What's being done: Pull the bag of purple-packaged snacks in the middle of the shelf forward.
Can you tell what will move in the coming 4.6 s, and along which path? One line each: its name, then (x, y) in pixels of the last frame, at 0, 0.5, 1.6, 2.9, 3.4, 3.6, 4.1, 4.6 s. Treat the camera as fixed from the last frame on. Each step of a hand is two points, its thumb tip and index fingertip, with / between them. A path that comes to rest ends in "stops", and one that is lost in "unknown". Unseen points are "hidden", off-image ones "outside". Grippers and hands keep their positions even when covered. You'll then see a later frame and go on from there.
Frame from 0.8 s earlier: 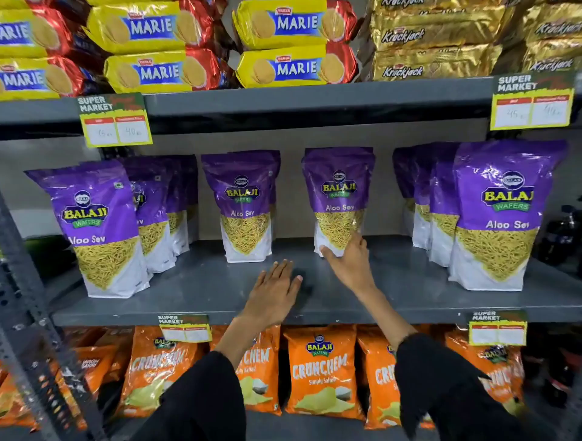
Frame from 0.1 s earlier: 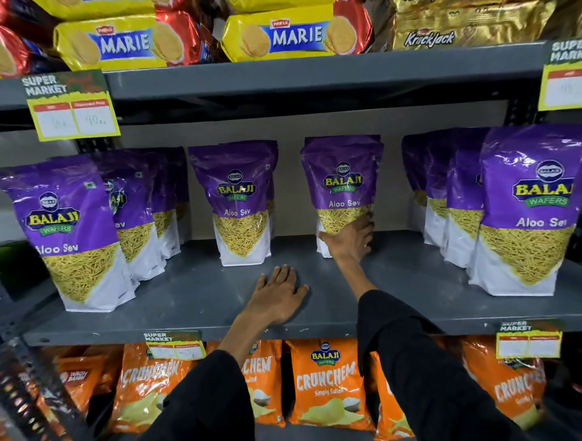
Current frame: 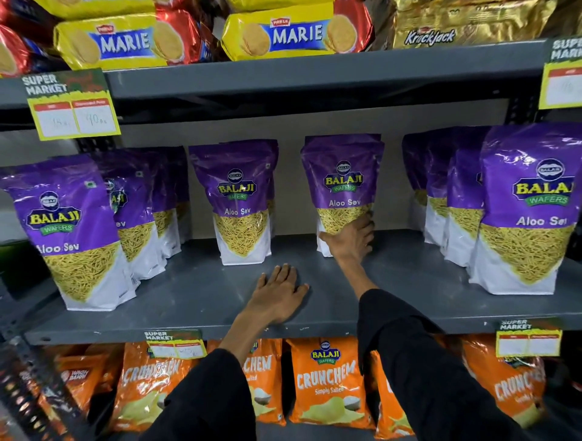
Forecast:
purple Balaji Aloo Sev bag: (343, 196) (345, 201) (364, 223) (363, 219) stops
left hand: (305, 284)/(293, 264) (306, 283)/(293, 265) (306, 284)/(294, 266) (310, 290)/(294, 270) (310, 290)/(294, 270) (310, 291)/(294, 271) (310, 291)/(294, 271) (234, 287)/(234, 278)
right hand: (317, 235)/(371, 218) (319, 244)/(374, 222) (332, 276)/(401, 247) (335, 276)/(400, 248) (334, 274)/(397, 246) (333, 274)/(396, 247) (328, 274)/(397, 247) (254, 257)/(276, 239)

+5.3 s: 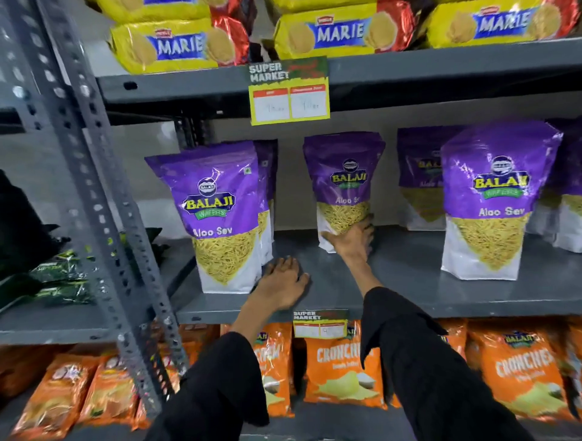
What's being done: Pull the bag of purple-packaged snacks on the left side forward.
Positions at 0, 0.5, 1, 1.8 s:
purple Balaji Aloo Sev bag: (345, 193) (348, 197) (354, 206) (356, 212)
right hand: (320, 234)/(374, 218) (321, 240)/(374, 223) (326, 255)/(381, 232) (326, 262)/(384, 240)

